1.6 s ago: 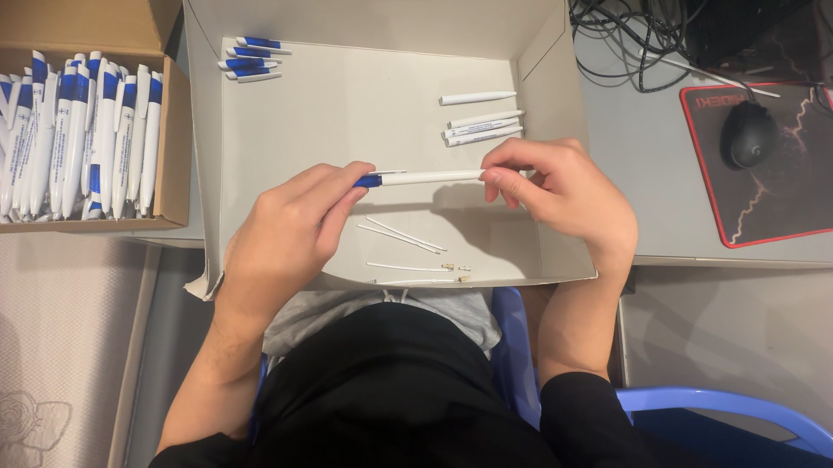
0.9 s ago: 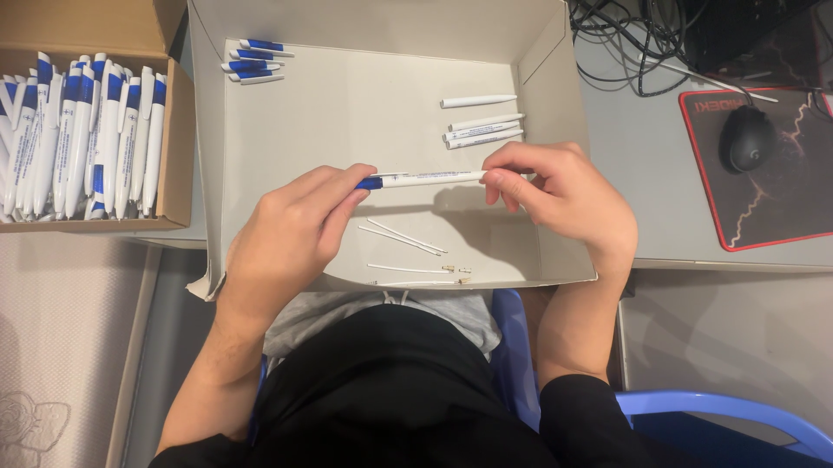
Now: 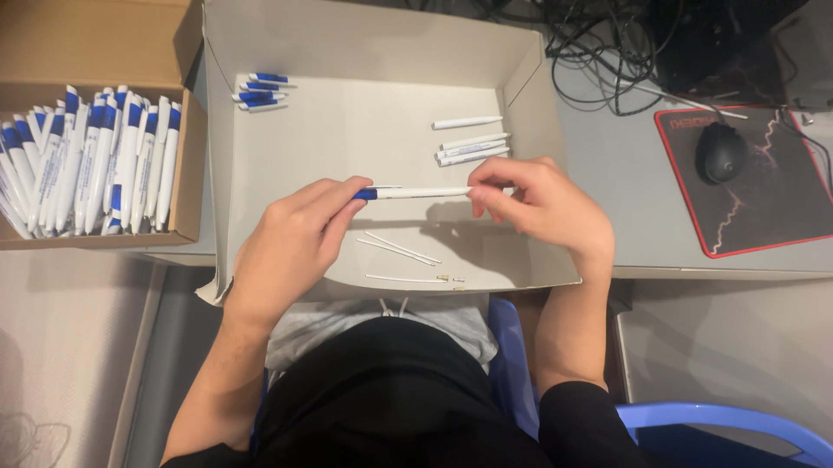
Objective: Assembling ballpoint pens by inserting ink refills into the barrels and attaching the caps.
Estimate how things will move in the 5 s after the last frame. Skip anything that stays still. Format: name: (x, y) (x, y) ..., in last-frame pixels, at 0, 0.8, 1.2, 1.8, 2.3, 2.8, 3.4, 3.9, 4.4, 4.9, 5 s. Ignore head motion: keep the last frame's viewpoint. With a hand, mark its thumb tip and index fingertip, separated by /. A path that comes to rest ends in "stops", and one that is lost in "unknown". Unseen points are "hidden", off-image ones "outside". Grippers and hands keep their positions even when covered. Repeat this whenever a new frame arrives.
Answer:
white pen with blue cap: (410, 192) (411, 193) (412, 198) (247, 121) (97, 7) (156, 42) hidden hidden hidden hidden hidden
left hand: (357, 204)/(367, 188) (360, 205)/(372, 187) (361, 207)/(375, 189) (180, 145)/(210, 111) (59, 25)/(43, 17) (157, 55)/(134, 63) (157, 31)/(131, 52) (322, 287)/(315, 264) (358, 298)/(339, 277) (357, 298)/(348, 283) (355, 297)/(348, 284)
right hand: (474, 192)/(476, 205) (476, 191)/(466, 204) (477, 194)/(476, 220) (462, 229)/(460, 226) (462, 238)/(457, 233) (461, 241)/(456, 238) (461, 244)/(454, 240) (472, 276)/(464, 264) (465, 273)/(447, 256) (427, 257)/(419, 246) (419, 259)/(414, 246)

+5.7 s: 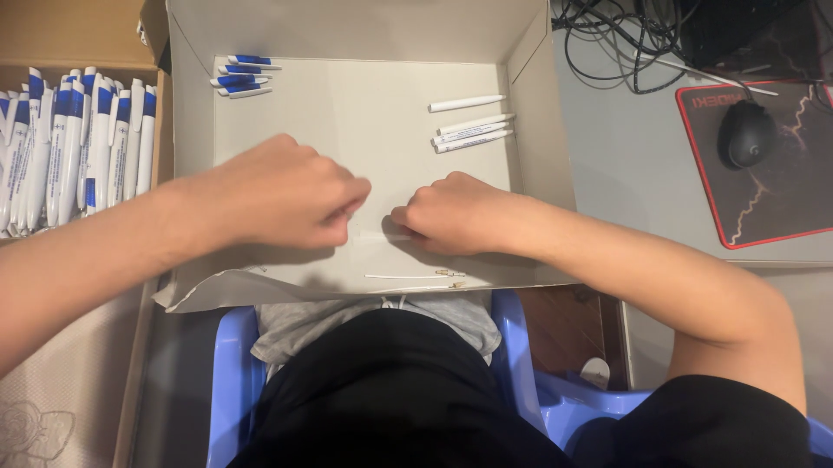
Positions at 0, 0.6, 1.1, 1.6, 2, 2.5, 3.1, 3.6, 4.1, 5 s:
thin white ink refill: (388, 237) (398, 242) (427, 126) (410, 140) (413, 138) (416, 171) (381, 159) (399, 161) (397, 185) (397, 212)
small metal spring: hidden hidden (373, 181) (374, 177) (371, 174) (375, 173) (368, 148) (394, 157) (394, 181) (397, 212)
left hand: (332, 219)/(324, 217) (342, 185)/(339, 183) (355, 194)/(358, 190) (360, 193)/(363, 189) (358, 193)/(361, 188) (357, 181)/(364, 174) (360, 141)/(360, 144) (395, 164)/(400, 168) (387, 190)/(392, 186) (399, 98)/(403, 89)
right hand: (423, 237)/(418, 230) (434, 235)/(432, 226) (411, 151)/(402, 152) (400, 161)/(388, 161) (402, 159)/(387, 158) (395, 178)/(387, 180) (397, 165)/(371, 160) (392, 177)/(405, 193) (403, 199)/(398, 209) (407, 213)/(392, 230)

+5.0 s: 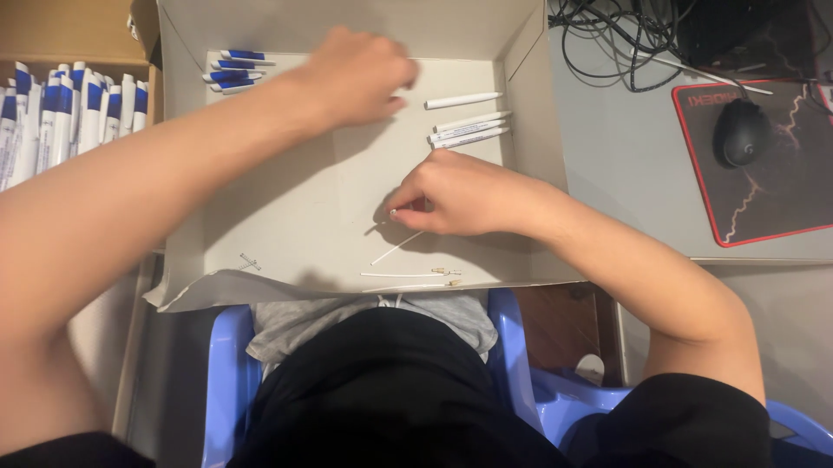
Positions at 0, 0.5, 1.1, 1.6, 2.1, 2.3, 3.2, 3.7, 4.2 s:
white pen barrel: (462, 99) (469, 92) (405, 138) (416, 161) hidden hidden (371, 174) (369, 189) (371, 183)
blue pen cap with white clip: (233, 85) (233, 85) (233, 85) (233, 85) (233, 85) (233, 85) (233, 85) (233, 85) (252, 83)
thin white ink refill: (393, 213) (392, 211) (395, 189) (395, 195) (420, 184) hidden hidden hidden hidden
small metal spring: (393, 212) (392, 210) (394, 184) hidden hidden hidden hidden hidden hidden
left hand: (395, 96)/(399, 87) (409, 86)/(420, 91) (379, 169)/(393, 159) (385, 190)/(388, 185) (368, 153)/(369, 142) (370, 154)/(375, 142) (373, 197)/(338, 199) (354, 190)/(354, 170) (214, 80)/(216, 87)
right hand: (403, 214)/(388, 231) (399, 212)/(418, 225) (395, 201)/(405, 213) (396, 200)/(425, 213) (386, 169)/(391, 171) (387, 159)/(379, 136) (389, 159)/(378, 148) (388, 175)/(372, 170) (389, 185)/(385, 181)

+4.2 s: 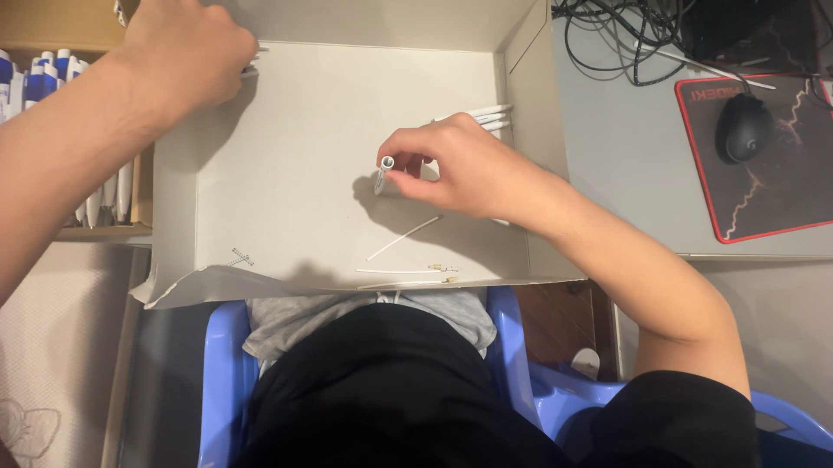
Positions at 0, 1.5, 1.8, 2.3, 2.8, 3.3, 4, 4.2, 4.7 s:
white pen barrel: (383, 175) (383, 193) (385, 196) (377, 194) (384, 195) hidden hidden hidden (383, 195)
blue pen cap with white clip: (247, 72) hidden hidden (355, 202) (362, 209) (366, 208) (363, 210) (359, 212) (353, 210)
left hand: (207, 68)/(209, 75) (390, 200)/(388, 182) (384, 198)/(380, 195) (378, 192)/(375, 180) (375, 197)/(378, 200) (369, 198)/(374, 201) (370, 203)/(375, 204) (374, 202)/(375, 205) (379, 201)/(372, 199)
right hand: (390, 178)/(386, 174) (390, 204)/(386, 204) (432, 200)/(462, 204) (503, 259)/(512, 246) (496, 265)/(506, 260) (522, 247)/(527, 254) (462, 273)/(452, 276) (453, 277)/(473, 276) (466, 260)/(480, 267)

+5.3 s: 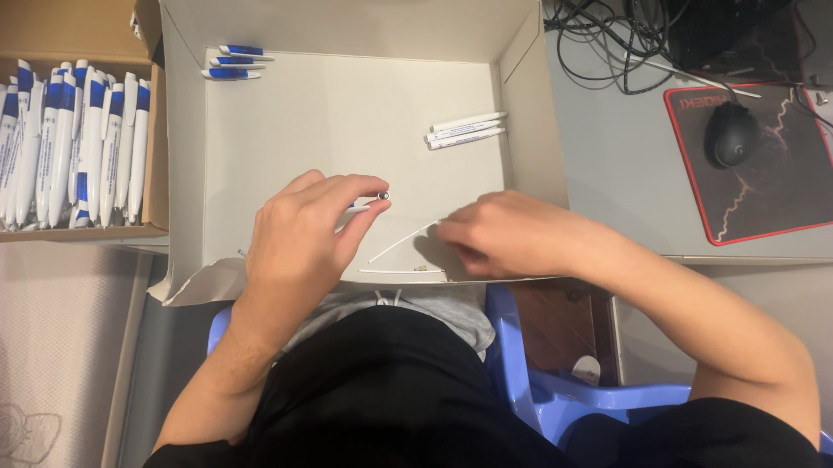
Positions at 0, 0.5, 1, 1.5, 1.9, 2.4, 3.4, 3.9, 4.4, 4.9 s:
white pen barrel: (384, 196) (384, 194) (383, 193) (382, 190) (381, 187) (388, 178) (393, 179) (395, 179) (398, 191) (431, 185)
blue pen cap with white clip: (361, 203) (357, 201) (354, 202) (352, 200) (353, 197) (345, 186) (350, 190) (348, 188) (359, 194) (376, 187)
small pen click piece: (436, 227) (396, 193) (382, 189) hidden hidden hidden hidden hidden hidden hidden
left hand: (382, 206)/(379, 194) (384, 203)/(381, 189) (379, 202)/(380, 187) (377, 199)/(380, 185) (376, 198)/(379, 187) (357, 197)/(363, 177) (374, 191)/(359, 192) (363, 191)/(363, 190) (372, 198)/(368, 188) (378, 198)/(387, 177)
right hand: (470, 252)/(473, 246) (407, 202)/(402, 204) (392, 190)/(385, 188) (388, 195)/(377, 189) (387, 193)/(376, 184) (397, 182)/(389, 172) (405, 182)/(377, 179) (404, 184)/(373, 176) (402, 198)/(371, 171) (412, 196)/(383, 150)

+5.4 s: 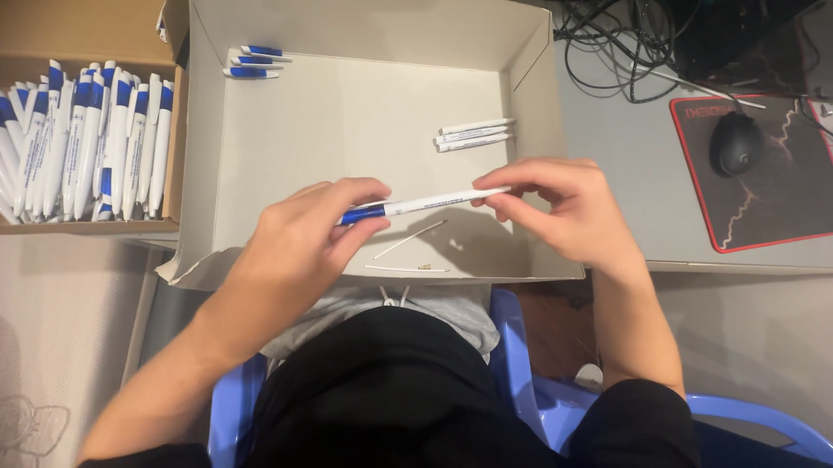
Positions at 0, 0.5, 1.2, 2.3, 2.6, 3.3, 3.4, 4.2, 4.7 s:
white pen barrel: (445, 199) (437, 197) (432, 185) (438, 182) (439, 179) (436, 185) (436, 188) (439, 186) (442, 183)
blue pen cap with white clip: (363, 213) (356, 209) (350, 180) (365, 177) (361, 177) (366, 185) stops
left hand: (383, 230)/(384, 197) (345, 233)/(362, 198) (342, 192)/(345, 178) (363, 188)/(364, 177) (358, 186)/(353, 178) (354, 194)/(368, 187) (355, 197)/(370, 193) (360, 187)/(368, 191) (358, 189)/(365, 194)
right hand: (490, 197)/(480, 186) (485, 197)/(466, 184) (480, 194)/(468, 188) (485, 187)/(480, 194) (483, 181)/(480, 186) (484, 185)/(483, 195) (485, 185)/(485, 196) (486, 173)/(499, 211) (481, 188)/(474, 184)

